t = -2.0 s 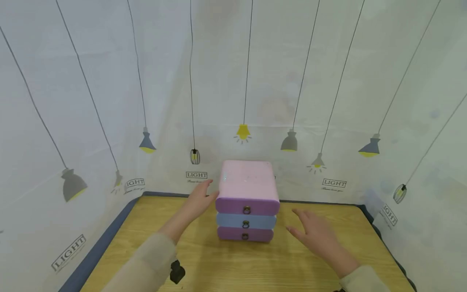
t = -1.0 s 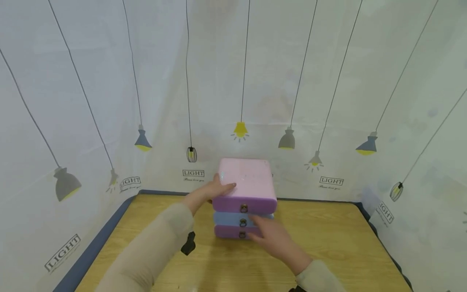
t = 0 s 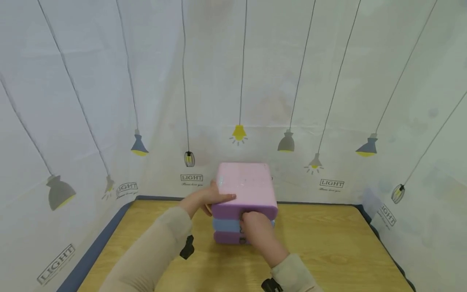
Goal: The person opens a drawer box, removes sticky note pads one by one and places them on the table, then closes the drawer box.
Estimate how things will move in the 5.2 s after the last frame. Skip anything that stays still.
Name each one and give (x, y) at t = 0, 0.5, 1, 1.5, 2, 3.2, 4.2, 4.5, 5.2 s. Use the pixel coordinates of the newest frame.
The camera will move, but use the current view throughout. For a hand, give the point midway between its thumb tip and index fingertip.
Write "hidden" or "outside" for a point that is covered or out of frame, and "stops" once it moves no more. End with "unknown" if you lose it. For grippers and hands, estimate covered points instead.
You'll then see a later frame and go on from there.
purple drawer with metal ring pull: (244, 212) (244, 214) (245, 220) (245, 222) (244, 225) (245, 230) (244, 239) (243, 239) (248, 238)
yellow sticky note pad: hidden hidden hidden hidden (243, 211) (243, 216) (243, 225) stops
yellow sticky note pad: hidden hidden (232, 213) (232, 215) (231, 222) (231, 233) (230, 248) stops
right hand: (243, 220) (245, 223) (246, 232) (245, 235) (246, 241) (247, 252) (249, 271) (246, 273) (250, 271)

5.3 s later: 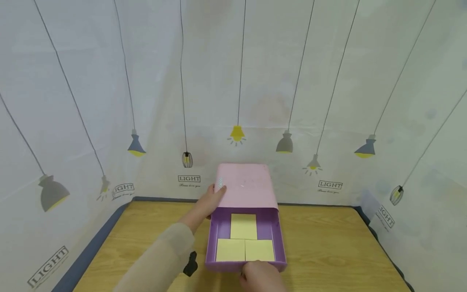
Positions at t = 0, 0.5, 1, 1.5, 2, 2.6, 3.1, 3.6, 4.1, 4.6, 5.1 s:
right hand: (247, 274) (246, 276) (240, 279) (261, 251) (257, 234) (253, 226) (251, 225) (250, 225) (252, 222) (252, 220) (251, 226)

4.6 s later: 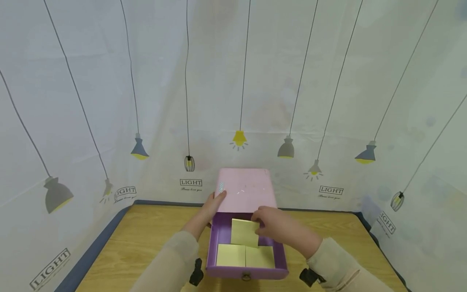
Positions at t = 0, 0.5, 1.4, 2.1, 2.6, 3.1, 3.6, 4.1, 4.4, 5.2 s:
yellow sticky note pad: (245, 233) (244, 235) (271, 218) (299, 223) (301, 240) (301, 247) (306, 253) (306, 255) (306, 255) (299, 239)
right hand: (254, 223) (253, 230) (279, 213) (305, 221) (304, 233) (304, 241) (307, 252) (308, 256) (306, 258) (299, 240)

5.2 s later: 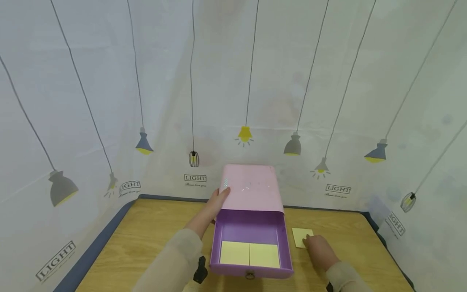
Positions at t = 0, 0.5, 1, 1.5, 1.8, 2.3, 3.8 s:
yellow sticky note pad: (304, 238) (301, 229) stops
right hand: (304, 239) (300, 231) (299, 230) (296, 228) (294, 229) (295, 235) (264, 242)

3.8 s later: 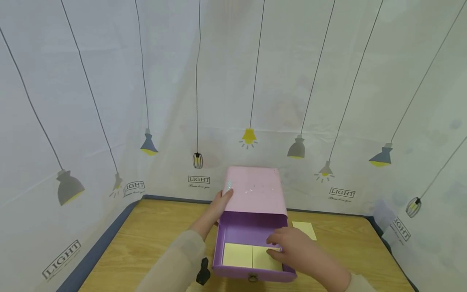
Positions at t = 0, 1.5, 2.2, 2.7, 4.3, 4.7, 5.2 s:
yellow sticky note pad: (238, 255) (238, 254) (239, 255) (240, 256) (306, 237) (317, 238) (322, 252)
right hand: (268, 244) (248, 246) (248, 247) (250, 244) (311, 221) (318, 222) (322, 241)

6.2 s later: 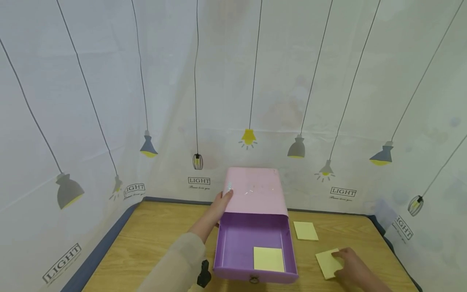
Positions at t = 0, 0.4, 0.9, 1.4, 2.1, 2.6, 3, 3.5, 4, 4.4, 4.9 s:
yellow sticky note pad: (331, 264) (331, 263) (334, 250) (330, 239) (325, 232) (323, 232) (324, 232) (322, 231) (322, 231) (322, 231) hidden
right hand: (329, 259) (328, 259) (329, 249) (327, 240) (323, 233) (322, 232) (322, 232) (318, 232) (309, 229) (302, 224) (292, 222)

